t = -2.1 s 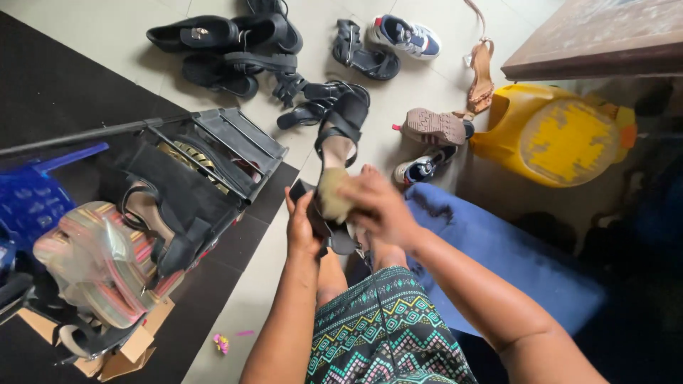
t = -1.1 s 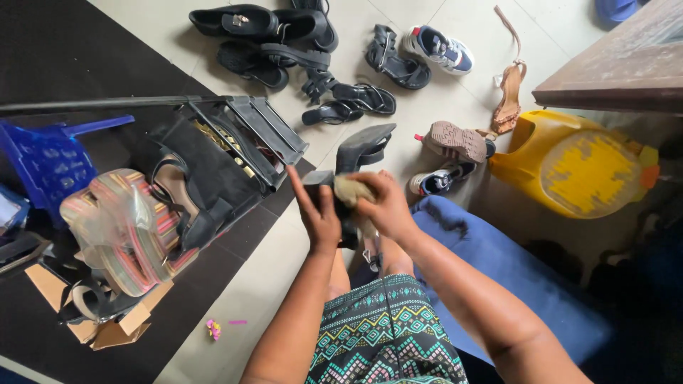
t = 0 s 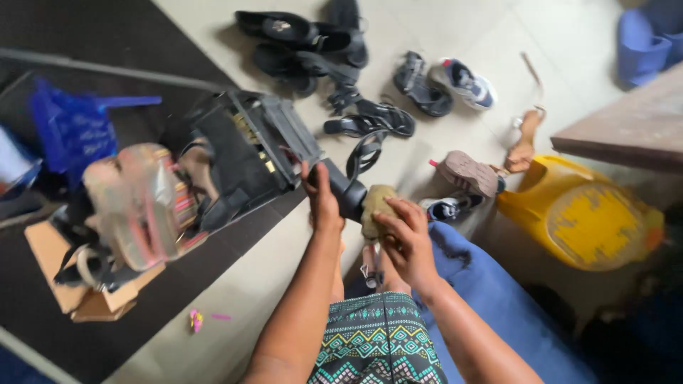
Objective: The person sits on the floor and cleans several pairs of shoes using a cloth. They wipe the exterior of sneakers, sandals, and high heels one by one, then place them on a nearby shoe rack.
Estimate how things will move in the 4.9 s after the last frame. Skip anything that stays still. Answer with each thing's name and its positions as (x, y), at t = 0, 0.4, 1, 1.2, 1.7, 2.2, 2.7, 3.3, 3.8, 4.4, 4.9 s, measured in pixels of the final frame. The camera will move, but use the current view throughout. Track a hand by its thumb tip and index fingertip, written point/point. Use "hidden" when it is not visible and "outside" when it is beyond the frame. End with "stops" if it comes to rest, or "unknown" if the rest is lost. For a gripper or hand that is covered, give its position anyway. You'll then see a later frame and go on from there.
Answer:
black block-heel sandal with tan insole: (350, 181) (321, 148) (280, 171) (271, 167) (282, 161) (284, 160) (259, 153) stops
crumpled beige cleaning cloth: (377, 209) (378, 268) (316, 273) (307, 254) (298, 247) (297, 247) (337, 246) (391, 218) (454, 203) (420, 167) (412, 150)
black thong sandal: (386, 116) (386, 116) (386, 116) (386, 116) (386, 116) (386, 116) (386, 116) (386, 116) (386, 116) (386, 116) (426, 106)
left hand: (317, 168)/(305, 161) (275, 180)/(297, 162) (268, 210)/(295, 196) (281, 230)/(278, 222) (287, 215)/(242, 212) (289, 215)/(250, 210) (287, 229)/(265, 227) (368, 223)/(363, 212) (408, 191)/(406, 184) (401, 171)/(400, 171) (394, 162)/(393, 162)
right hand: (388, 241)/(381, 218) (386, 239)/(375, 226) (307, 254)/(306, 240) (306, 238)/(304, 225) (294, 226)/(297, 216) (293, 226)/(291, 198) (332, 222)/(342, 189) (410, 206)/(401, 194) (471, 186)/(468, 177) (420, 166)/(415, 151) (413, 143)/(416, 136)

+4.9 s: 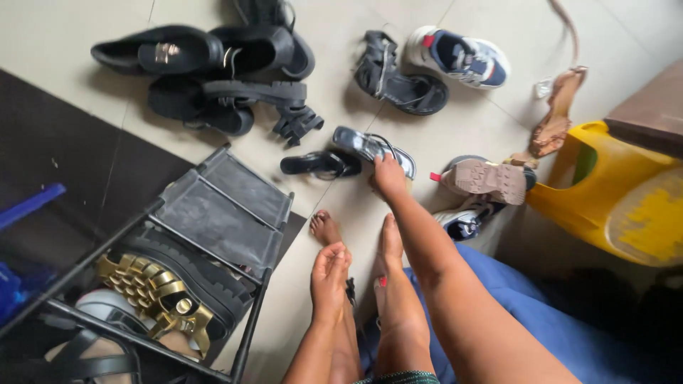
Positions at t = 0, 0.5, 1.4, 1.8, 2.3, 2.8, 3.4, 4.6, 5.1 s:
crumpled beige cleaning cloth: (377, 186) (410, 294) outside outside outside outside outside outside outside
black thong sandal: (374, 151) (378, 315) outside outside outside outside outside outside outside
left hand: (342, 256)/(343, 249) (281, 291)/(314, 269) (314, 373)/(360, 352) outside outside outside outside outside outside
right hand: (377, 175)/(378, 162) (416, 302)/(406, 296) outside outside outside outside outside outside outside

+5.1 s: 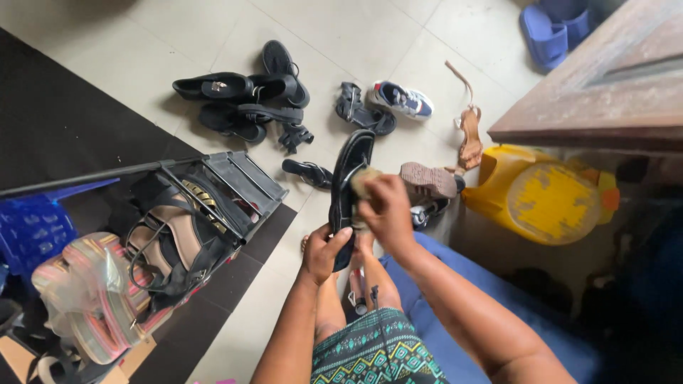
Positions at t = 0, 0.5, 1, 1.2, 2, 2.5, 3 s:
crumpled beige cleaning cloth: (364, 188) (355, 219) (379, 157) (313, 246) (344, 274) (340, 324) (293, 382)
black thong sandal: (348, 195) (337, 209) (311, 206) (291, 182) (243, 202) (245, 255) (195, 335)
left hand: (344, 228)/(348, 229) (333, 238)/(338, 244) (298, 238)/(324, 233) (290, 214)/(309, 205) (273, 235)/(282, 216) (277, 304)/(277, 282) (216, 376)/(234, 350)
right hand: (364, 204)/(364, 185) (364, 226)/(352, 206) (382, 172)/(378, 149) (328, 272)/(320, 259) (348, 256)/(337, 254) (325, 298)/(318, 298) (265, 371)/(263, 353)

